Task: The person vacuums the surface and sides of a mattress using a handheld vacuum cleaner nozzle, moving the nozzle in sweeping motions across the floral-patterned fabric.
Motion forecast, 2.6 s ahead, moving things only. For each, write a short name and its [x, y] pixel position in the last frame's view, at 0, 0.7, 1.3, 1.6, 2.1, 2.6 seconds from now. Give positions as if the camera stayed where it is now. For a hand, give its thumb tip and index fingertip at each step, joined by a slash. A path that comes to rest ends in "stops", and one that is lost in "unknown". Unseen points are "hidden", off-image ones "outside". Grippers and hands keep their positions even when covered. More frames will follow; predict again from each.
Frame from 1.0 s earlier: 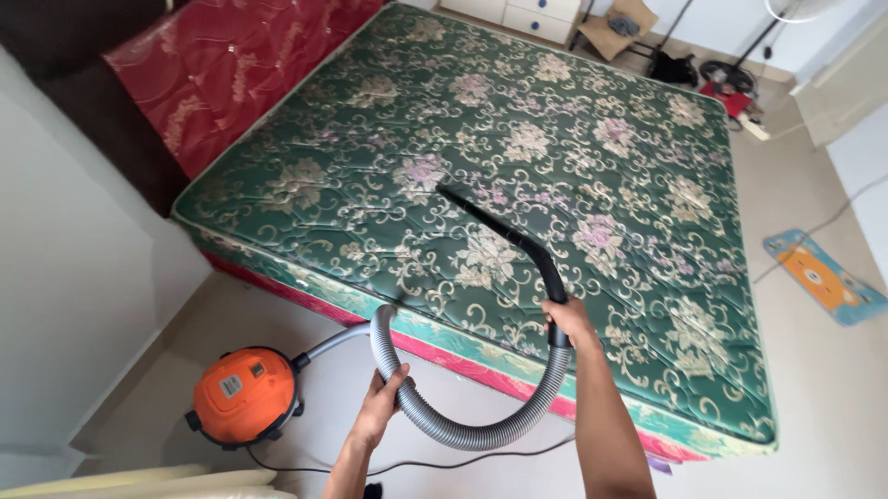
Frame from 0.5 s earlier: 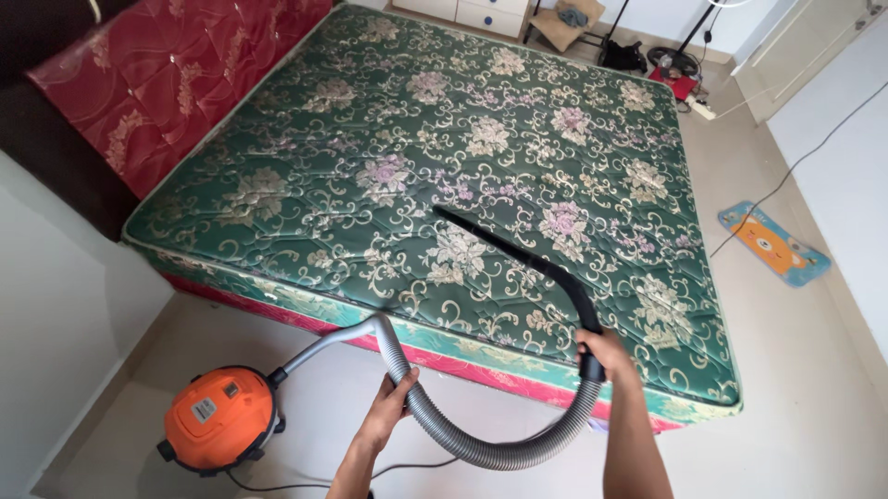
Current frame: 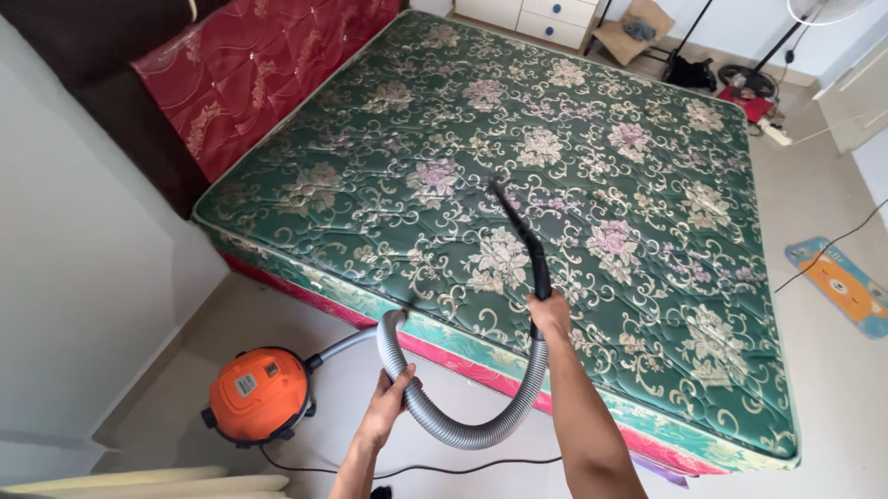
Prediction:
grey vacuum hose with black nozzle: [541, 277] [522, 354] [518, 421] [536, 464] outside outside
left hand: [410, 366]/[409, 373] [380, 365]/[382, 370] [326, 356]/[348, 372] [335, 361]/[356, 377] [352, 368]/[366, 389] [374, 382]/[379, 406]
right hand: [528, 296]/[538, 300] [511, 372]/[519, 374] [505, 450]/[509, 453] [517, 491]/[519, 493] outside outside

